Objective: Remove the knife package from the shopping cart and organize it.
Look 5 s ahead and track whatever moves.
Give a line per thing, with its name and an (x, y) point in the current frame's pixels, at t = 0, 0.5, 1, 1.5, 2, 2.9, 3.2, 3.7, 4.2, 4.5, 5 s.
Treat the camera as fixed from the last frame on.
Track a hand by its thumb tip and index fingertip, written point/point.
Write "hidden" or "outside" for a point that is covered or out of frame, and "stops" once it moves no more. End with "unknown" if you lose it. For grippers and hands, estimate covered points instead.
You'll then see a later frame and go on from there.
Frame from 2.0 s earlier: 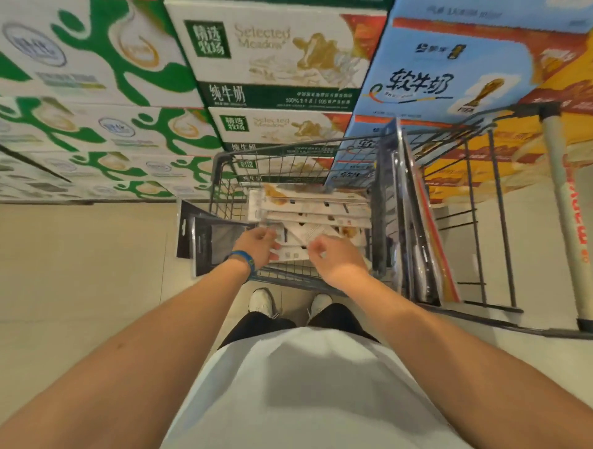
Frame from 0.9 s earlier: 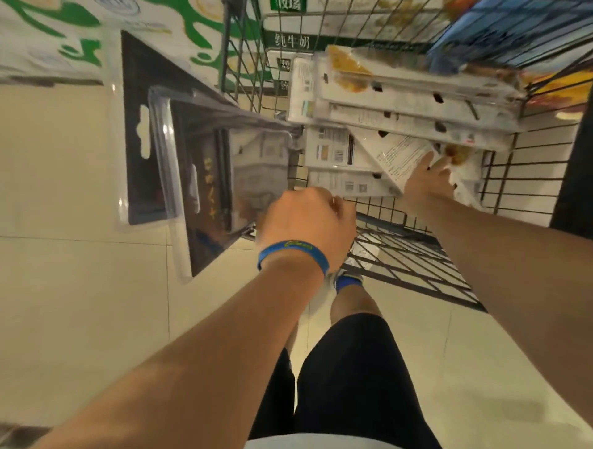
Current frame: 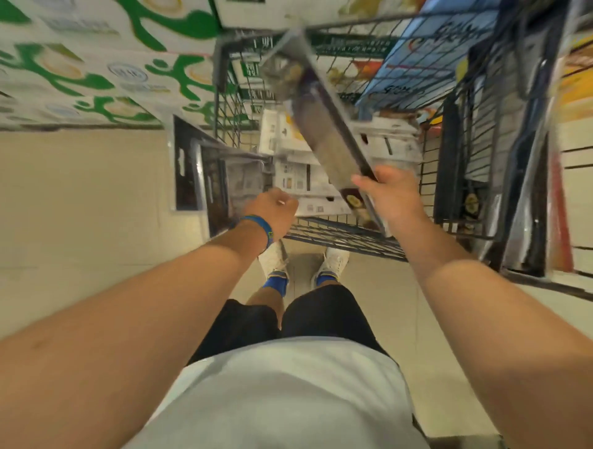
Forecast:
steel-handled cleaver in black blister pack: (326, 137) outside hidden hidden hidden outside (589, 137) (588, 153) stops
left hand: (291, 195)/(289, 203) outside/(376, 33) unknown
right hand: (352, 174)/(354, 174) outside unknown

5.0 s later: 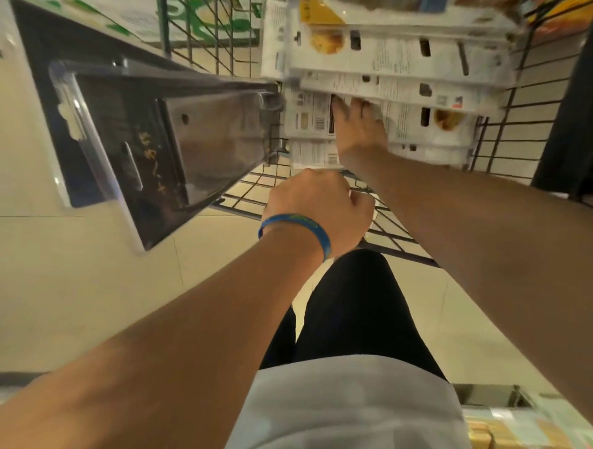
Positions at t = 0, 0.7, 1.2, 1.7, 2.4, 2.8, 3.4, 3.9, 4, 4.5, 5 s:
steel-handled cleaver in black blister pack: (380, 120) (384, 126) outside hidden hidden hidden hidden hidden hidden hidden outside
left hand: (353, 189)/(328, 213) (362, 188)/(334, 206) (329, 146)/(329, 146) unknown
right hand: (352, 141)/(345, 98) (372, 133)/(365, 127) (542, 120)/(562, 96) unknown

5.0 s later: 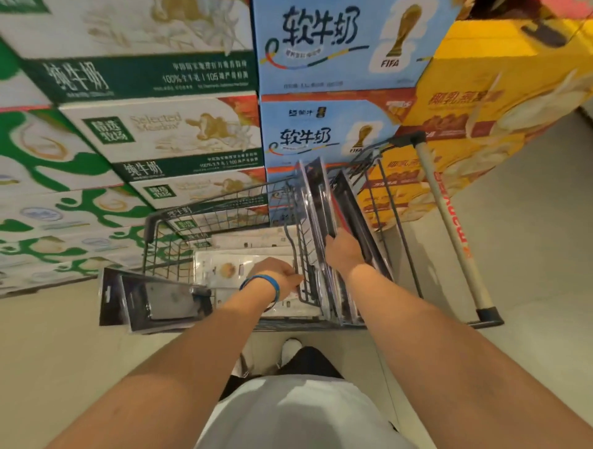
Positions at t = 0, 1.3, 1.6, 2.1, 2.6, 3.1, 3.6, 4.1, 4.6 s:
wide steel-handled cleaver in black blister pack: (250, 270) (250, 270) (250, 270) (244, 258) (258, 184) (223, 156) (279, 136) (427, 155) (374, 225)
left hand: (299, 272)/(291, 288) (225, 310)/(222, 321) (225, 310)/(219, 323) (223, 311)/(214, 325) (183, 245)/(192, 249) (179, 117)/(197, 137) (247, 97)/(254, 103) (300, 257)/(293, 255) (299, 267)/(296, 272)
right hand: (329, 236)/(332, 241) (247, 301)/(249, 280) (262, 294)/(263, 261) (254, 273)/(251, 268) (256, 187)/(250, 201) (228, 111)/(239, 150) (291, 173)/(291, 162) (423, 188)/(424, 185) (378, 232)/(383, 232)

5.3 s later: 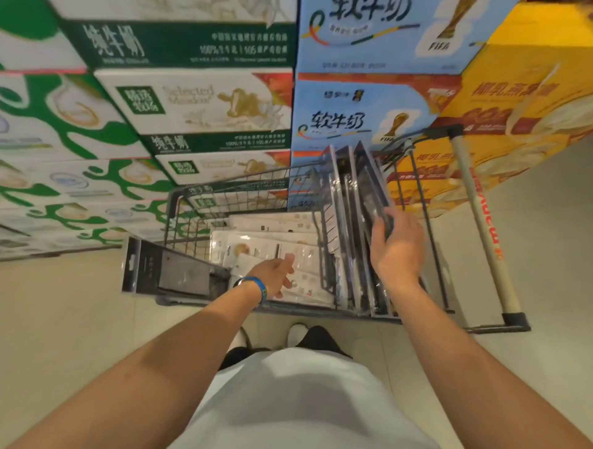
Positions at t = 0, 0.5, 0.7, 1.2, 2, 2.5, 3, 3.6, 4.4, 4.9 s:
wide steel-handled cleaver in black blister pack: (380, 213) (378, 226) hidden hidden hidden hidden hidden hidden hidden hidden
wood-handled knife in white and yellow pack: (296, 287) (296, 287) (296, 287) (290, 260) (249, 231) (278, 235) (264, 229) (253, 236) stops
wood-handled knife in white and yellow pack: hidden hidden (224, 265) (224, 265) (224, 265) (224, 265) (224, 265) (232, 275) (242, 228) (272, 226)
left hand: (288, 254)/(289, 276) (240, 272)/(237, 292) (231, 278)/(221, 297) stops
right hand: (374, 217)/(376, 215) (251, 271)/(253, 286) (266, 290)/(271, 275) (266, 270)/(272, 261) (235, 231)/(236, 225) (274, 238)/(275, 236) (275, 225)/(279, 216) (248, 290)/(253, 274) (258, 231)/(252, 211) (266, 228)/(253, 210)

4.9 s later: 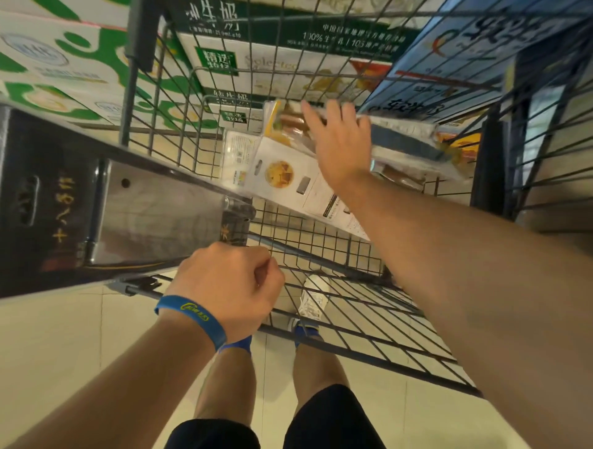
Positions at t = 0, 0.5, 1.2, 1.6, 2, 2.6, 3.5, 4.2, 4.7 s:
wood-handled knife in white and yellow pack: (366, 144) (329, 207) stops
black-handled cleaver in black blister pack: (324, 194) (324, 194) (324, 194) (324, 191) (299, 194) (297, 208) hidden hidden hidden
right hand: (331, 141)/(315, 100) (303, 215)/(325, 178) (309, 223)/(318, 175) (326, 204)/(319, 175) (330, 204)/(350, 174) (337, 211)/(339, 209) unknown

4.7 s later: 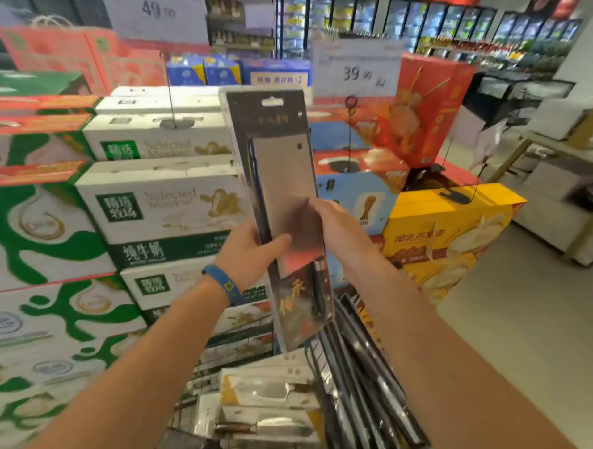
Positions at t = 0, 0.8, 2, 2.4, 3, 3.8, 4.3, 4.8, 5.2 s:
wood-handled knife in white and yellow pack: (269, 427) (269, 427) (269, 427) (269, 427) (265, 422) (269, 421) (270, 426) (260, 378) (259, 395)
black-handled cleaver in black blister pack: (283, 218) (259, 393) (193, 446) outside outside outside stops
left hand: (289, 243)/(292, 245) (248, 441)/(252, 411) outside/(185, 447) (226, 443)/(228, 430) (209, 445)/(207, 438) (209, 444)/(211, 437) (213, 441)/(215, 439) stops
right hand: (313, 198)/(299, 208) (238, 383)/(240, 386) outside (256, 433)/(256, 440) (265, 432)/(265, 406) (268, 427)/(270, 414) (277, 440)/(271, 410) (278, 378)/(268, 356) outside

